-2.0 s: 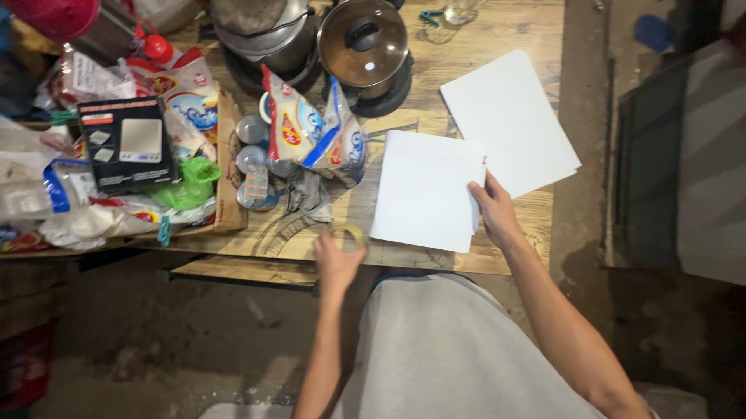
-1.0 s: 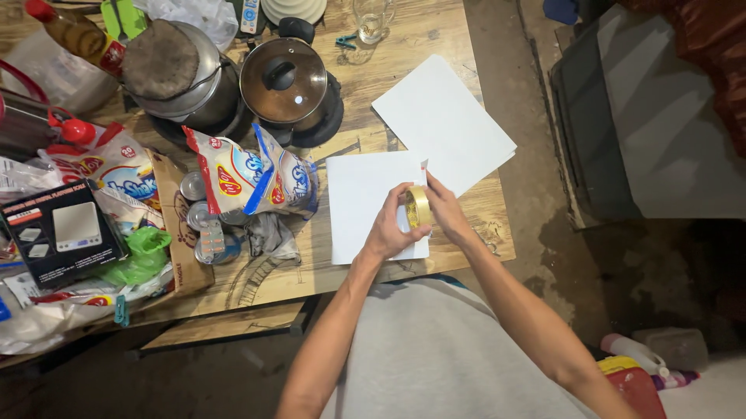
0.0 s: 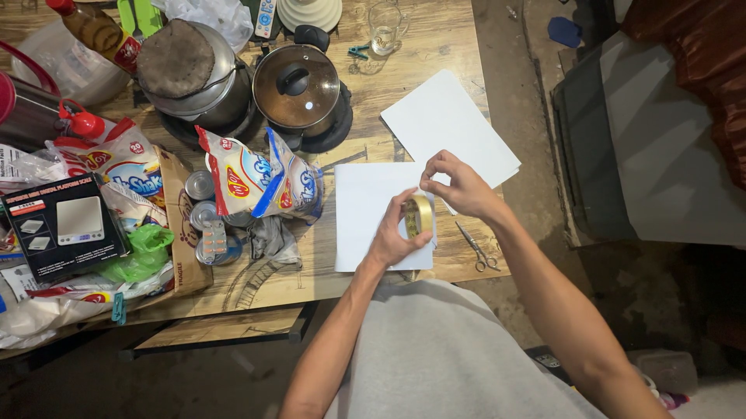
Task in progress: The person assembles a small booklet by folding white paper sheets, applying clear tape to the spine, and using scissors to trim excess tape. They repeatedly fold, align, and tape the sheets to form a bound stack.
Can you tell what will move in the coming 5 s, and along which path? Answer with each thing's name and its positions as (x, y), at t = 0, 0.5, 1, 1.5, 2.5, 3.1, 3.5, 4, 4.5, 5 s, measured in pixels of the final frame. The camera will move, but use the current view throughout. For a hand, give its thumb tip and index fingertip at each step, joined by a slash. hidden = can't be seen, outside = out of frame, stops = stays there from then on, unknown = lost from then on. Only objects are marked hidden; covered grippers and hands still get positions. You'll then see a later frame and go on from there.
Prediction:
roll of clear yellowish tape: (418, 218) (418, 217) (416, 215) (417, 228) (409, 225) (408, 228) (403, 229) (401, 235) stops
metal scissors: (477, 250) (477, 250) (477, 250) (477, 250) (475, 250) (478, 245) (495, 232) (456, 203) (446, 198) (445, 197)
left hand: (432, 237)/(413, 189) (431, 235)/(414, 191) (427, 231)/(414, 190) (426, 235)/(415, 181) (416, 230)/(404, 178) (408, 222)/(399, 178) (403, 221)/(400, 180) (402, 232)/(406, 188) stops
right hand: (422, 186)/(425, 184) (423, 190)/(425, 185) (429, 182)/(432, 176) (420, 178)/(423, 175) (480, 263)/(482, 259) (479, 262)/(486, 260) (500, 253)/(493, 245) (475, 222)/(460, 218) (471, 209)/(451, 211) (472, 208)/(452, 205)

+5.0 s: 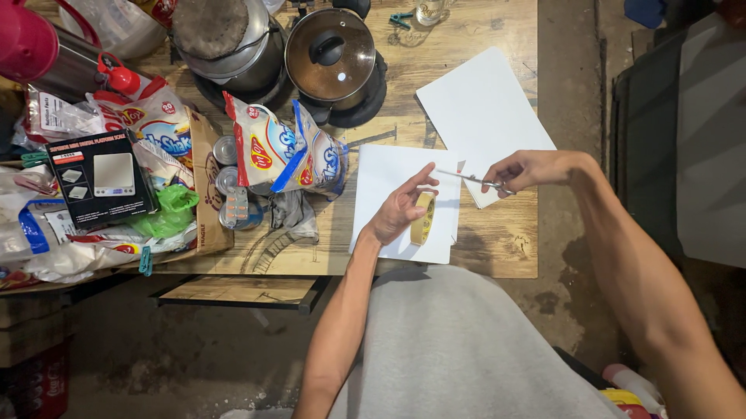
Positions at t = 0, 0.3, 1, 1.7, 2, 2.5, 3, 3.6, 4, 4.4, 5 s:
roll of clear yellowish tape: (422, 218) (425, 217) (423, 216) (417, 214) (421, 215) (430, 220) (436, 221) (438, 221) (439, 221) stops
metal scissors: (479, 180) (461, 151) (439, 155) (481, 188) (472, 203) (479, 195) (479, 188) (477, 184) (482, 184) (519, 175) (497, 165)
left hand: (426, 214)/(435, 167) (432, 211)/(431, 162) (426, 206)/(424, 156) (418, 207)/(414, 155) (413, 206)/(407, 151) (426, 212)/(415, 155) (433, 216)/(416, 160) (435, 215)/(415, 160) (437, 216)/(417, 160) (439, 222)/(416, 162) (448, 224)/(419, 166)
right hand: (507, 195)/(485, 189) (464, 184)/(462, 165) (442, 168)/(445, 156) (490, 215)/(477, 191) (495, 226)/(470, 207) (511, 207)/(477, 194) (507, 196)/(473, 187) (506, 193)/(474, 186) (505, 193)/(475, 188) (532, 193)/(530, 186) (499, 183)/(506, 178)

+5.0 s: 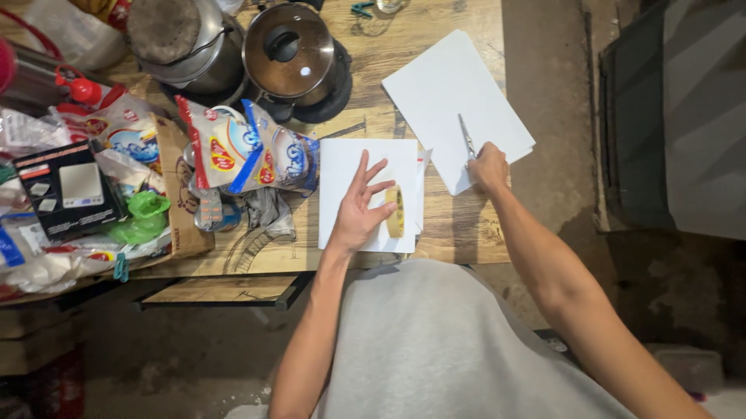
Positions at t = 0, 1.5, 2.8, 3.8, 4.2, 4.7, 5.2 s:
roll of clear yellowish tape: (394, 212) (361, 219) (344, 184) stops
left hand: (397, 209)/(366, 151) (362, 221)/(324, 176) (372, 199)/(407, 157) (408, 194)/(409, 159) (407, 196)/(409, 161) (404, 193)/(400, 159) (409, 196)/(399, 159)
right hand: (472, 164)/(480, 158) (402, 186)/(449, 151) (407, 184)/(451, 148) (427, 190)/(451, 155) (425, 191)/(447, 152) (424, 193)/(441, 153) (434, 176)/(424, 172)

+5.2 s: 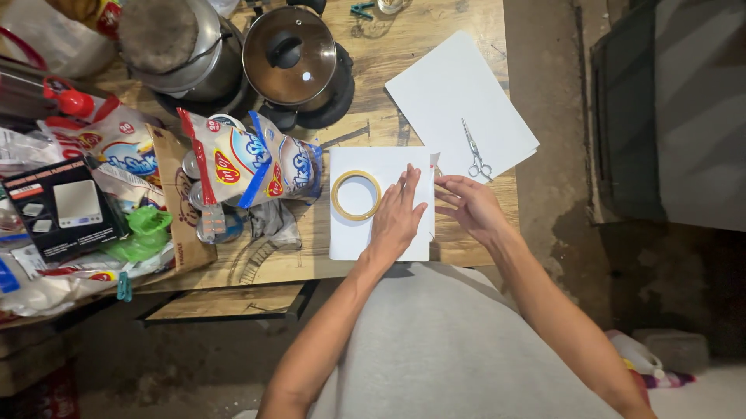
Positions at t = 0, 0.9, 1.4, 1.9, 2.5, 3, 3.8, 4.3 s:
left hand: (425, 206)/(415, 169) (423, 208)/(413, 171) (422, 207)/(416, 170) (422, 205)/(416, 170) (421, 203)/(429, 166) (423, 204)/(421, 164) (411, 220)/(414, 196) (401, 227)/(400, 196)
right hand: (451, 184)/(440, 180) (441, 182)/(430, 181) (437, 180)/(426, 181) (442, 189)/(435, 178) (446, 186)/(438, 175) (437, 175)/(435, 174) (438, 181)/(430, 179) (442, 200)/(442, 198)

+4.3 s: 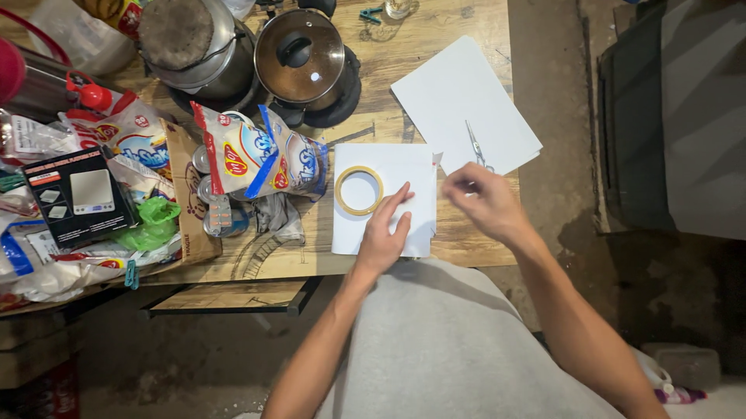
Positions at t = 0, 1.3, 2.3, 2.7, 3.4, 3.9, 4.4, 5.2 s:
roll of clear yellowish tape: (359, 190) (359, 190) (359, 190) (359, 190) (359, 190) (360, 182) (453, 201) (478, 216)
left hand: (407, 217)/(407, 188) (413, 219)/(410, 186) (424, 218)/(412, 184) (423, 217)/(412, 183) (427, 216)/(413, 182) (381, 201)/(339, 150) (479, 227)/(449, 171) (334, 184)/(301, 169)
right hand: (448, 192)/(448, 190) (436, 232)/(428, 224) (437, 231)/(430, 224) (448, 225)/(437, 224) (447, 221)/(439, 222) (475, 210)/(467, 204) (466, 219)/(465, 211) (497, 212)/(504, 206)

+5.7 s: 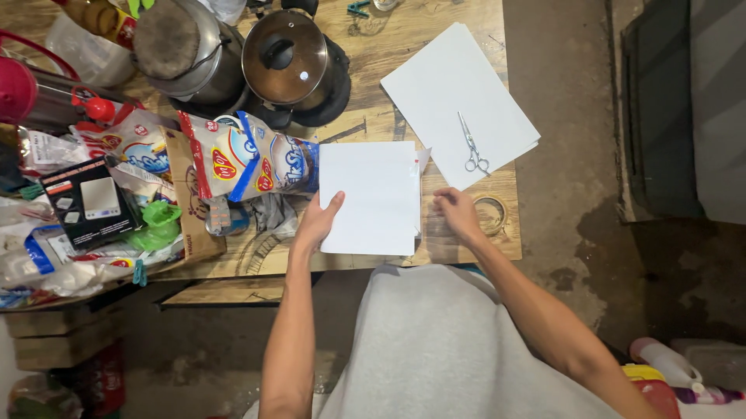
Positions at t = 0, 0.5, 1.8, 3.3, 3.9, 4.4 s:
small box wrapped in white paper: (369, 198) (363, 201) (378, 209) (384, 198) (391, 203) (392, 200)
left hand: (342, 193)/(339, 187) (324, 199)/(325, 192) (341, 211)/(344, 194) (357, 210)/(353, 199) (364, 217)/(360, 206) (344, 228)/(336, 220)
right hand: (438, 198)/(435, 195) (422, 192)/(413, 197) (399, 176)/(408, 181) (422, 201)/(413, 165) (475, 140)/(484, 137) (466, 142)/(469, 137)

